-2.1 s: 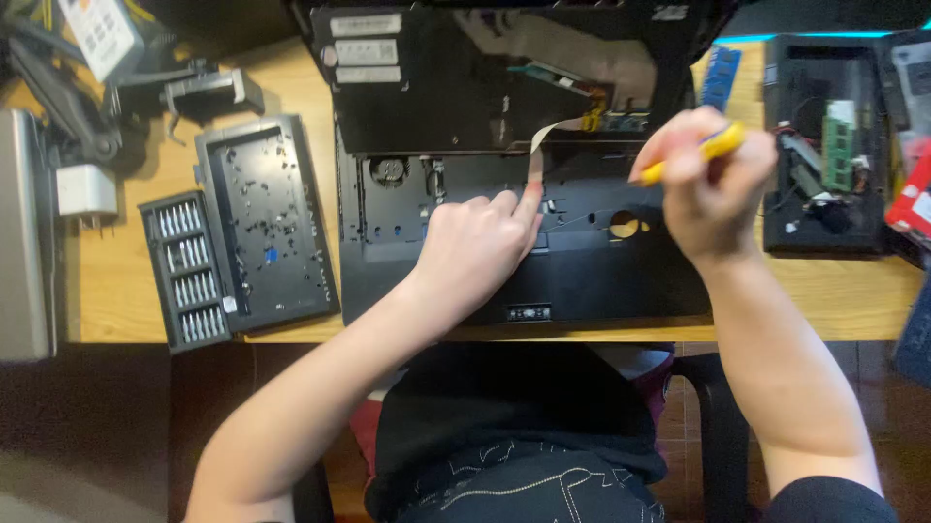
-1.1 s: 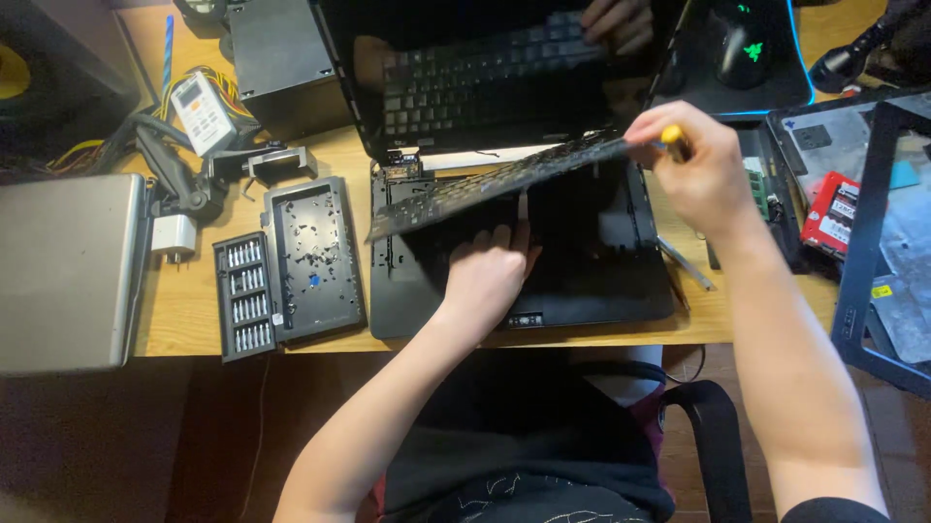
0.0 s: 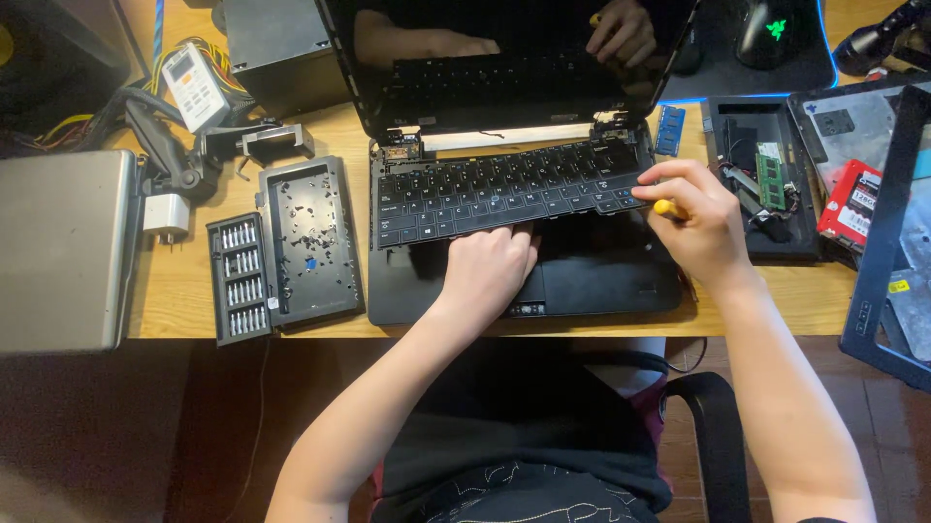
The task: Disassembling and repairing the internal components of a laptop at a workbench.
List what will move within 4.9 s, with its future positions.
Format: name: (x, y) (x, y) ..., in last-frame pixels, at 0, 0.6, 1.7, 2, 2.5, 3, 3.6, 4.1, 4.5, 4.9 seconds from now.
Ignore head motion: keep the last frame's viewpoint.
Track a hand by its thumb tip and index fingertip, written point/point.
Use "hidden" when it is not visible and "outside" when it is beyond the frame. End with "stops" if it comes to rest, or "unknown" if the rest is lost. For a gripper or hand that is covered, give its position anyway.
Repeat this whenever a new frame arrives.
yellow-handled screwdriver: (666, 208) (648, 235) (636, 221) (618, 229) (622, 228) (631, 243) (638, 229) (637, 238) (640, 230) (549, 161)
left hand: (535, 244)/(517, 252) (500, 277)/(502, 259) (470, 272)/(462, 235) (479, 280)/(485, 239) (482, 282)/(473, 234) (481, 277)/(467, 228) (504, 301)/(466, 238) (484, 286)/(460, 237) (472, 286)/(459, 239) (468, 279)/(457, 235)
right hand: (652, 209)/(642, 191) (622, 245)/(625, 221) (613, 225)/(618, 203) (628, 241)/(597, 205) (600, 230)/(605, 203) (610, 231)/(612, 216) (609, 225)/(613, 217) (607, 235)/(609, 226) (609, 239)/(614, 223) (535, 169)/(537, 150)

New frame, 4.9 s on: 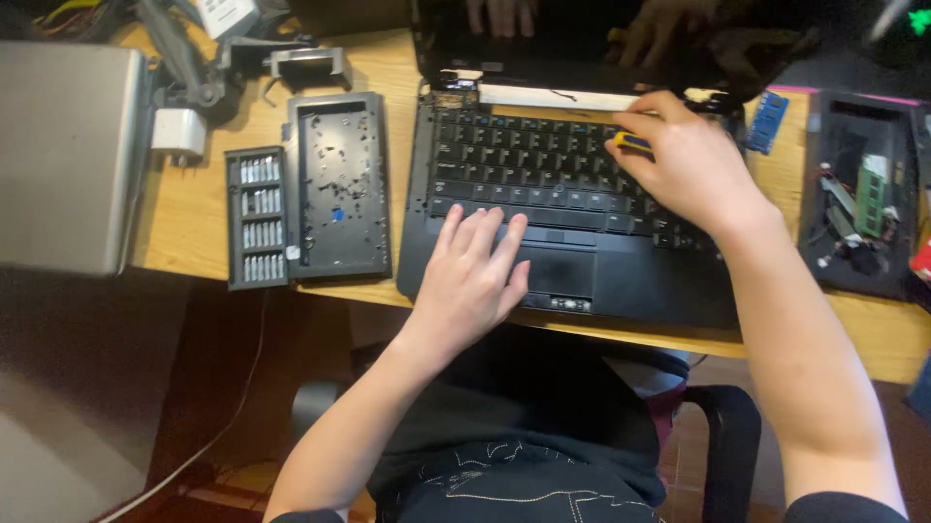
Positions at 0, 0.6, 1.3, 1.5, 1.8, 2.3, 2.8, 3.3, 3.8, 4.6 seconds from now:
black laptop keyboard: (570, 174) (548, 171) (573, 179) (571, 176) (567, 174) (565, 173) (570, 184) (575, 180) (577, 180) (559, 180)
yellow-handled screwdriver: (634, 142) (633, 145) (629, 176) (628, 192) (636, 193) (639, 215) (640, 223) (643, 219) (656, 216) (788, 201)
left hand: (523, 268)/(518, 218) (513, 268)/(506, 219) (524, 268)/(529, 223) (512, 245)/(518, 219) (492, 201)/(482, 150) (499, 195)/(485, 138) (518, 195)/(507, 140) (546, 197)/(544, 143) (526, 229)/(524, 172) (582, 310)/(593, 257)
right hand: (616, 150)/(622, 127) (606, 144)/(617, 124) (623, 192)/(618, 136) (623, 210)/(623, 152) (612, 201)/(620, 156) (616, 215)/(626, 161) (623, 221)/(641, 168) (627, 220)/(641, 164) (657, 230)/(647, 171) (781, 224)/(796, 195)

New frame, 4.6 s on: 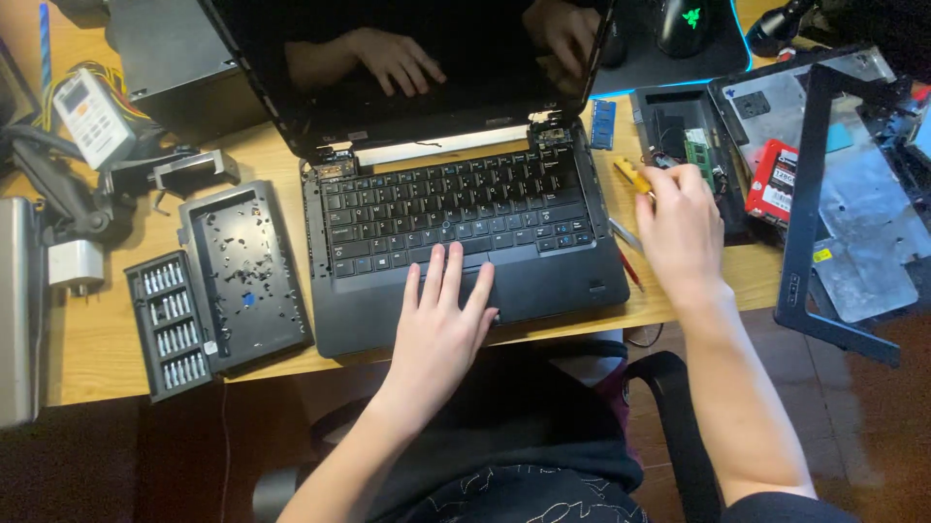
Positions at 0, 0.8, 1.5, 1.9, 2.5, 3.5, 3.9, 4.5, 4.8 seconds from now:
yellow-handled screwdriver: (636, 177) (602, 182) stops
silver precision screwdriver: (627, 237) (630, 231) (501, 339) (449, 342) (392, 355) (413, 315) (410, 304) (407, 300) (418, 288)
left hand: (493, 311)/(486, 262) (457, 354)/(465, 326) (459, 356)/(459, 349) (402, 355)/(412, 347) (356, 362)/(363, 342) (151, 333)/(145, 337) (144, 342)/(128, 331) (168, 339)/(141, 333) (182, 336)/(133, 340)
right hand: (638, 197)/(641, 171) (630, 238)/(639, 236) (530, 332)/(522, 326) (487, 338)/(476, 322) (418, 357)/(405, 343) (427, 323)/(415, 304) (425, 313)/(417, 293) (420, 311)/(412, 291) (428, 303)/(420, 281)

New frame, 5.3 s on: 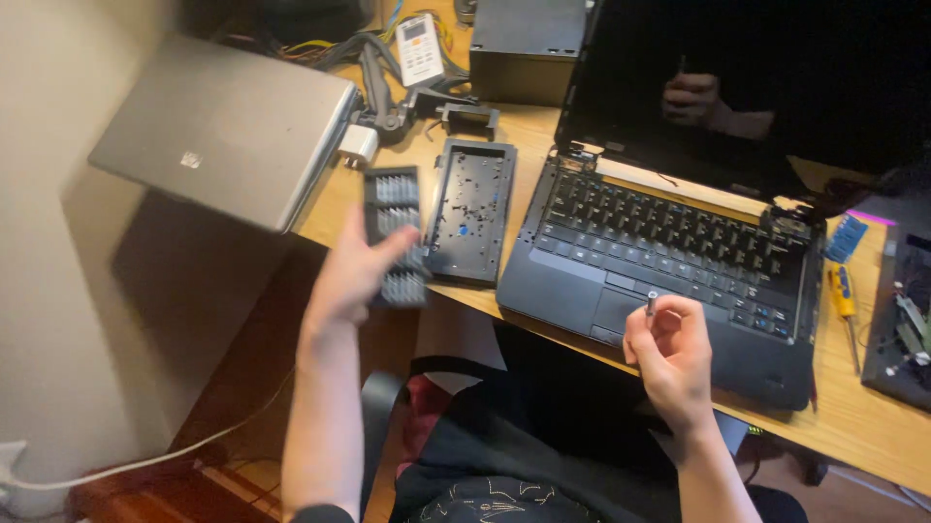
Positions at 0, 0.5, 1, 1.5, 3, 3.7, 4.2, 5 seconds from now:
silver precision screwdriver: (652, 308) (657, 381) (661, 380) (651, 382) (674, 374) (650, 357) (642, 368) (659, 395)
black screwdriver bit holder: (396, 237) (632, 351) (640, 371) (628, 379) (385, 201) stops
left hand: (412, 230)/(396, 197) (639, 349)/(640, 304) (648, 362)/(649, 319) (633, 357)/(639, 320) (567, 343)/(586, 313) (625, 351)/(626, 337) (623, 359)/(624, 341) (601, 383)/(619, 369)
right hand: (634, 322)/(649, 310) (652, 390)/(657, 344) (662, 393)/(669, 352) (652, 387)/(654, 362) (655, 367)/(651, 359) (661, 367)/(651, 342) (647, 394)/(636, 363) (631, 407)/(628, 386)

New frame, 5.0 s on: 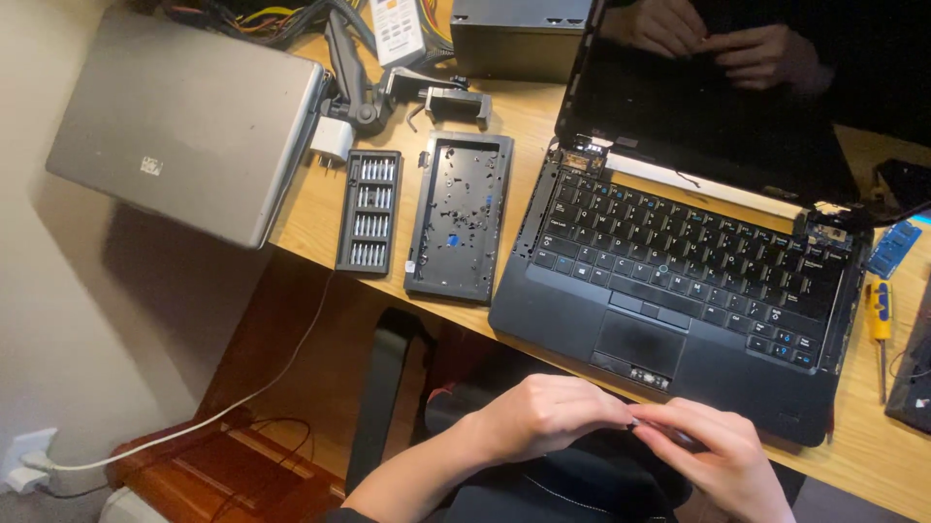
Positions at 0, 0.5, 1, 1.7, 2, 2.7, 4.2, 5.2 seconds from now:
silver precision screwdriver: (672, 434) (643, 403) (762, 364) (781, 370) (780, 372) (777, 380) (703, 349) (708, 356)
left hand: (605, 428)/(625, 418) (577, 391)/(579, 358) (431, 225)/(430, 215) (441, 232)/(440, 223) (439, 219)/(435, 213) (531, 255)/(544, 252) (428, 258)/(421, 249) (488, 279)/(484, 277)
right hand: (642, 433)/(639, 411) (681, 424)/(662, 412) (757, 386)/(755, 355) (777, 379)/(771, 367) (774, 377)/(765, 359) (772, 386)/(764, 368) (713, 357)/(698, 350) (702, 357)/(683, 348)

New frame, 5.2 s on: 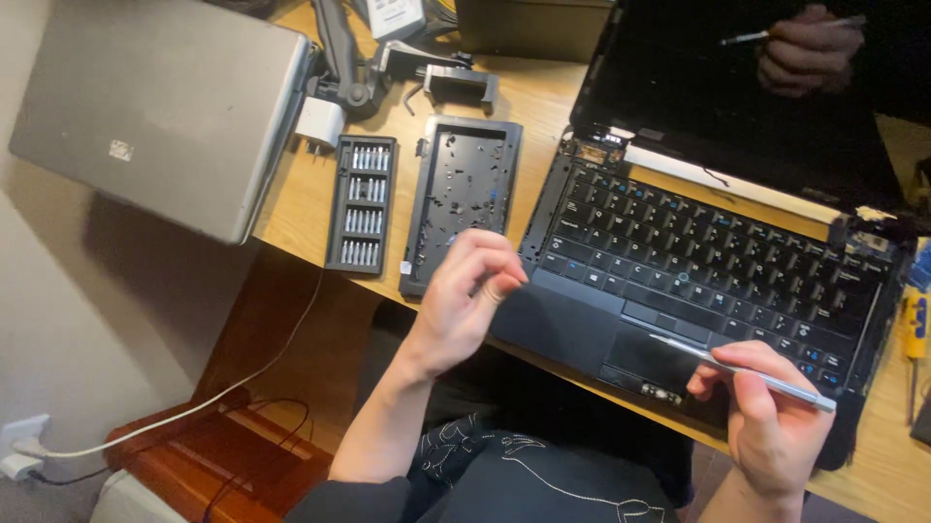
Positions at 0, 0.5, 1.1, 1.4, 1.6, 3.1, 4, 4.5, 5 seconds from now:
silver precision screwdriver: (749, 375) (783, 419) (789, 418) (790, 418) (787, 421) (768, 388) (765, 398) (767, 398) (843, 385)
left hand: (518, 278)/(514, 276) (661, 339)/(654, 336) (688, 356)/(688, 348) (689, 368)/(686, 358) (688, 370)/(686, 360) (692, 378)/(711, 367) (694, 394)/(705, 380) (708, 401)/(724, 388) (662, 319)/(677, 292)
right hand: (744, 376)/(722, 362) (773, 415)/(751, 395) (777, 413)/(751, 394) (777, 415)/(752, 399) (777, 415)/(751, 400) (765, 381)/(741, 369) (766, 394)/(735, 382) (766, 391)/(735, 381) (844, 378)/(810, 366)

